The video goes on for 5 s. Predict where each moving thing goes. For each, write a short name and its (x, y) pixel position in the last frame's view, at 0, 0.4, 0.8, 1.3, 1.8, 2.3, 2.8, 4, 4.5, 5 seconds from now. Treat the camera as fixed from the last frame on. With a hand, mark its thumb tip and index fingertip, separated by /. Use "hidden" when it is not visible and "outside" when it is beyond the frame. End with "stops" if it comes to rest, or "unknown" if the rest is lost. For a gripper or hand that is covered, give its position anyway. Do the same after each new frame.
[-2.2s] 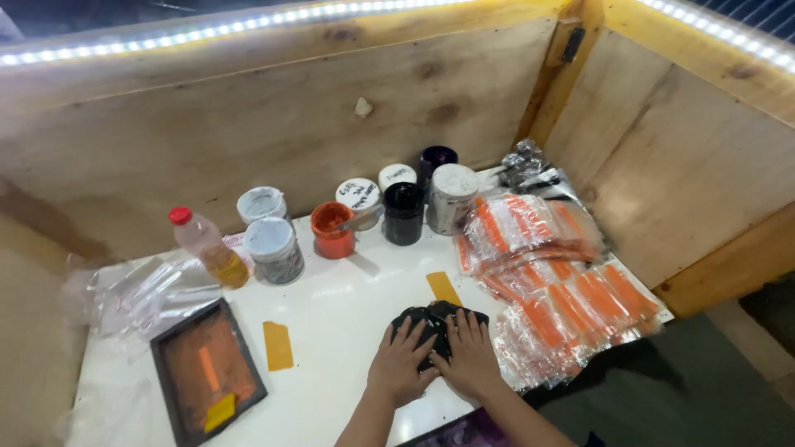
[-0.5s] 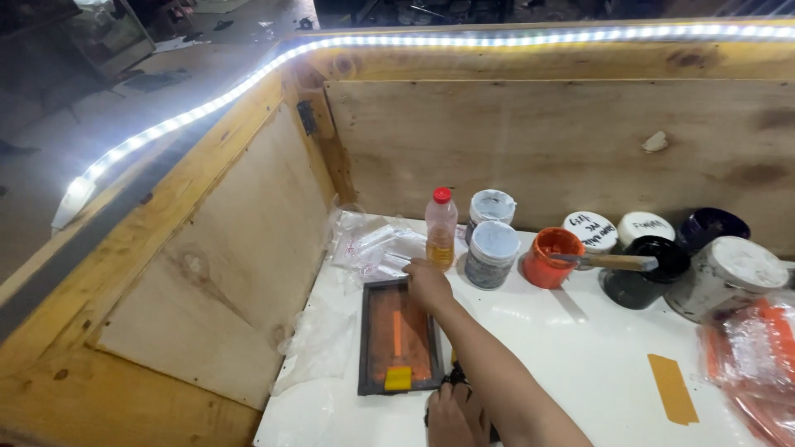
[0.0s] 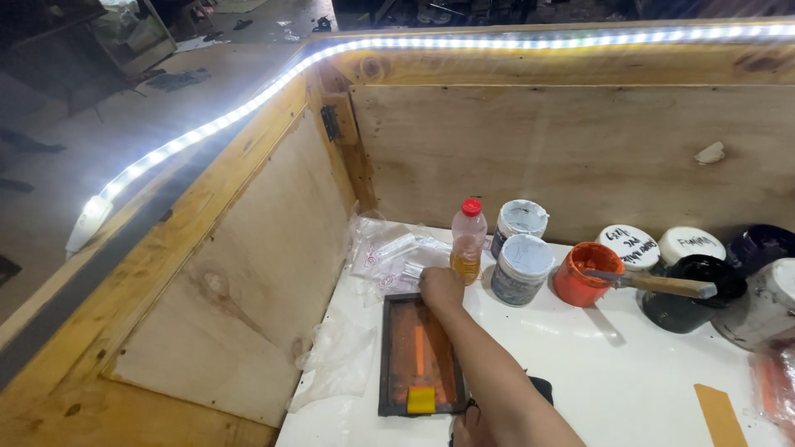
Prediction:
black floral cloth: hidden hidden (496, 401) (496, 401) (496, 401) (496, 401) (496, 401) (496, 401) (471, 443) (465, 433)
clear plastic sheet: hidden hidden (411, 275) (421, 258) (457, 258) (500, 291) (501, 300) (496, 306) (534, 346) (580, 387)
stack of clear plastic bags: (415, 271) (415, 270) (411, 278) (413, 263) (417, 292) (418, 296) (422, 298) (365, 245) stops
right hand: (425, 282)/(423, 285) (427, 281)/(425, 275) (427, 282)/(426, 282) (423, 269)/(419, 272) (516, 255)/(505, 256) (554, 298)/(546, 301) (543, 317)/(534, 317) (525, 334)/(533, 326) (562, 373)/(572, 387) outside/(604, 445)

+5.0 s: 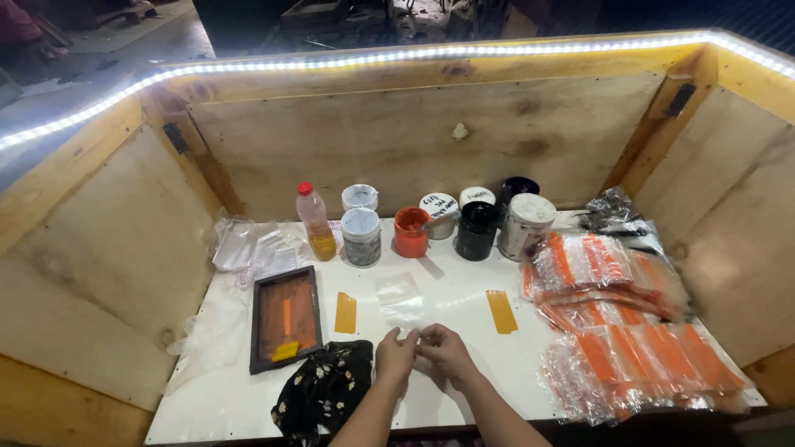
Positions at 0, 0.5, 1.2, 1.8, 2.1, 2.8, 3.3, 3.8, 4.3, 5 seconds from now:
clear plastic sheet: (401, 303) (459, 307) (462, 285) (422, 328) (435, 327) (427, 311) (420, 311) (422, 306) (420, 306) (429, 304)
clear plastic sheet: hidden (372, 309) (286, 227) (284, 239) (284, 239) (284, 239) (284, 239) hidden hidden hidden
left hand: (416, 330)/(398, 328) (322, 300)/(330, 305) (295, 223)/(260, 240) (413, 329)/(416, 296) (416, 332)/(419, 335) (360, 334)/(374, 329) (405, 348)/(386, 328) (405, 352)/(384, 330) (404, 350)/(382, 326) (389, 319)/(383, 292)
right hand: (416, 348)/(420, 338) (485, 311)/(485, 314) (454, 323)/(458, 310) (421, 334)/(417, 340) (447, 311)/(449, 315) (498, 296)/(495, 282) (456, 339)/(463, 327) (461, 334)/(470, 316) (460, 327)/(479, 297) (377, 306)/(381, 290)

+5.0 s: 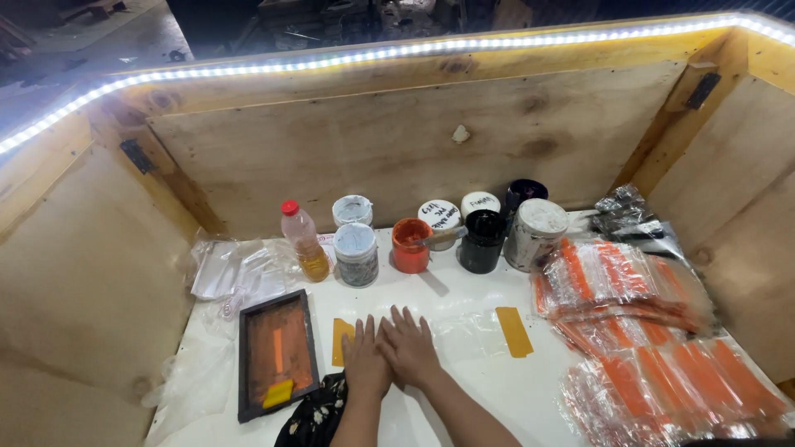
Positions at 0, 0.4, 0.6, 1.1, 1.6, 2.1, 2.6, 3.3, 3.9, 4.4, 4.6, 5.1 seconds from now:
black screen printing frame with orange mesh: (277, 353) (277, 353) (277, 353) (277, 353) (277, 353) (277, 353) (277, 353) (277, 353) (277, 353) (289, 347) (327, 334) (475, 326)
yellow squeegee: (277, 394) (277, 394) (277, 394) (277, 394) (277, 394) (277, 394) (277, 394) (277, 394) (277, 394) (291, 387) (335, 381) (486, 367)
clear plastic sheet: (437, 337) (421, 328) (421, 329) (421, 329) (423, 339) (429, 338) (429, 337) (425, 340) (421, 348) stops
left hand: (392, 351)/(384, 319) (388, 341)/(378, 318) (389, 340)/(375, 318) (389, 341)/(374, 318) (397, 366)/(379, 341) (394, 374)/(375, 359) (395, 373)/(375, 357) (396, 372)/(374, 356) (245, 405)/(240, 400) (254, 400)/(252, 396) (298, 394)/(293, 387) (455, 381)/(442, 361)
right hand: (378, 340)/(381, 317) (438, 333)/(456, 303) (465, 330)/(492, 303) (471, 325)/(492, 308) (471, 336)/(483, 318) (475, 357)/(493, 342) (477, 353)/(500, 338) (475, 353)/(494, 337) (345, 387)/(344, 366) (323, 380)/(314, 373) (367, 372)/(367, 359) (527, 370)/(528, 356)

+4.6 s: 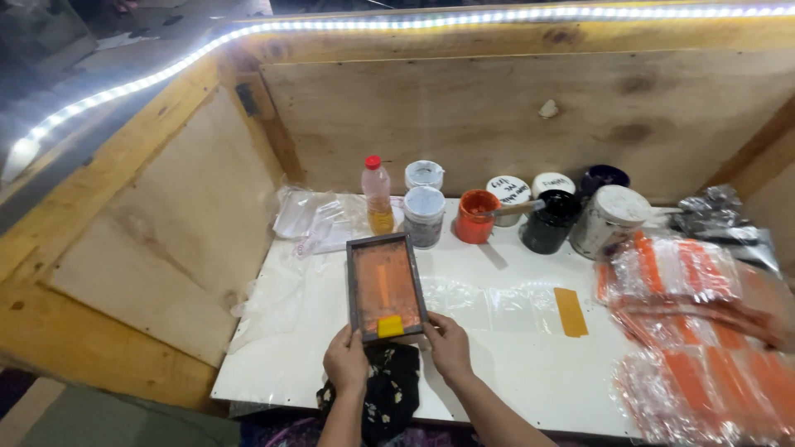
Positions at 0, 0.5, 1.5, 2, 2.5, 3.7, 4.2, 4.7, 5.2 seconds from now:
black screen printing frame with orange mesh: (385, 286) (528, 302) (551, 313) (549, 313) (551, 312) (555, 312) (553, 312) stops
yellow squeegee: (390, 327) (535, 342) (558, 349) (557, 352) (557, 351) (541, 342) (556, 297) (546, 330) (539, 297)
left hand: (355, 332)/(350, 326) (501, 349)/(490, 329) (527, 357)/(517, 338) (526, 359)/(520, 343) (528, 361)/(528, 345) (526, 370)/(536, 353) stops
right hand: (423, 322)/(422, 312) (578, 350)/(580, 338) (591, 358)/(602, 347) (588, 359)/(599, 349) (556, 366)/(563, 338) (548, 337)/(548, 353) (565, 297)/(559, 294) (558, 347)/(555, 338) (556, 330)/(544, 301)

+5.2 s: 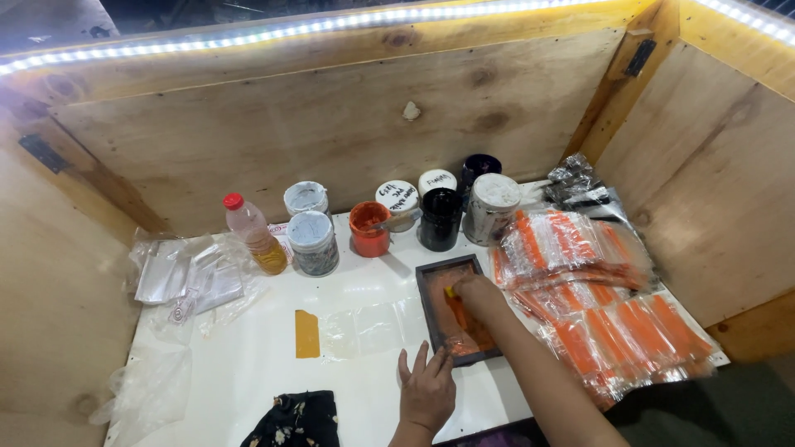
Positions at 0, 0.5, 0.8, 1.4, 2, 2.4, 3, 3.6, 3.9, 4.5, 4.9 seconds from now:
yellow squeegee: (451, 292) (461, 322) (472, 341) (451, 294) (452, 290) (464, 317) (471, 330) (470, 339) (487, 337) (458, 288) (450, 293)
right hand: (471, 320)/(456, 295) (477, 333)/(473, 330) (494, 346)/(483, 345) (469, 327)/(464, 303) (471, 297)/(464, 292) (466, 328)/(473, 328) (465, 341)/(481, 339) (480, 338)/(479, 342) (500, 337)/(489, 336) (462, 294)/(458, 285) (469, 324)/(456, 300)

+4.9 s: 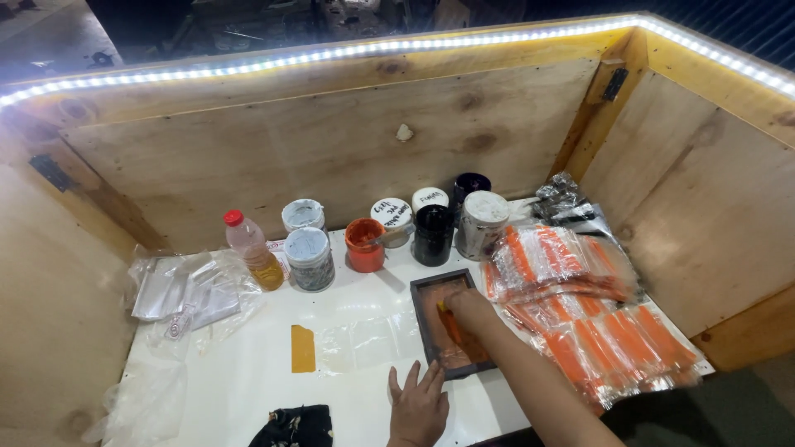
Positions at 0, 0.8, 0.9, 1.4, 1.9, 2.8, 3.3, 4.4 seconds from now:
yellow squeegee: (443, 307) (444, 312) (444, 317) (457, 353) (442, 296) (453, 341) (456, 306) (452, 344)
left hand: (443, 395)/(443, 368) (436, 367)/(425, 308) (434, 367)/(423, 307) (426, 356)/(428, 317) (439, 361)/(427, 316) (418, 353)/(419, 336) (429, 361)/(425, 330) (426, 363)/(426, 330)
right hand: (462, 337)/(450, 314) (455, 327)/(451, 320) (465, 352)/(455, 322) (483, 358)/(468, 359) (458, 303)/(452, 303) (478, 351)/(465, 347) (461, 315)/(455, 309) (474, 350)/(463, 352)

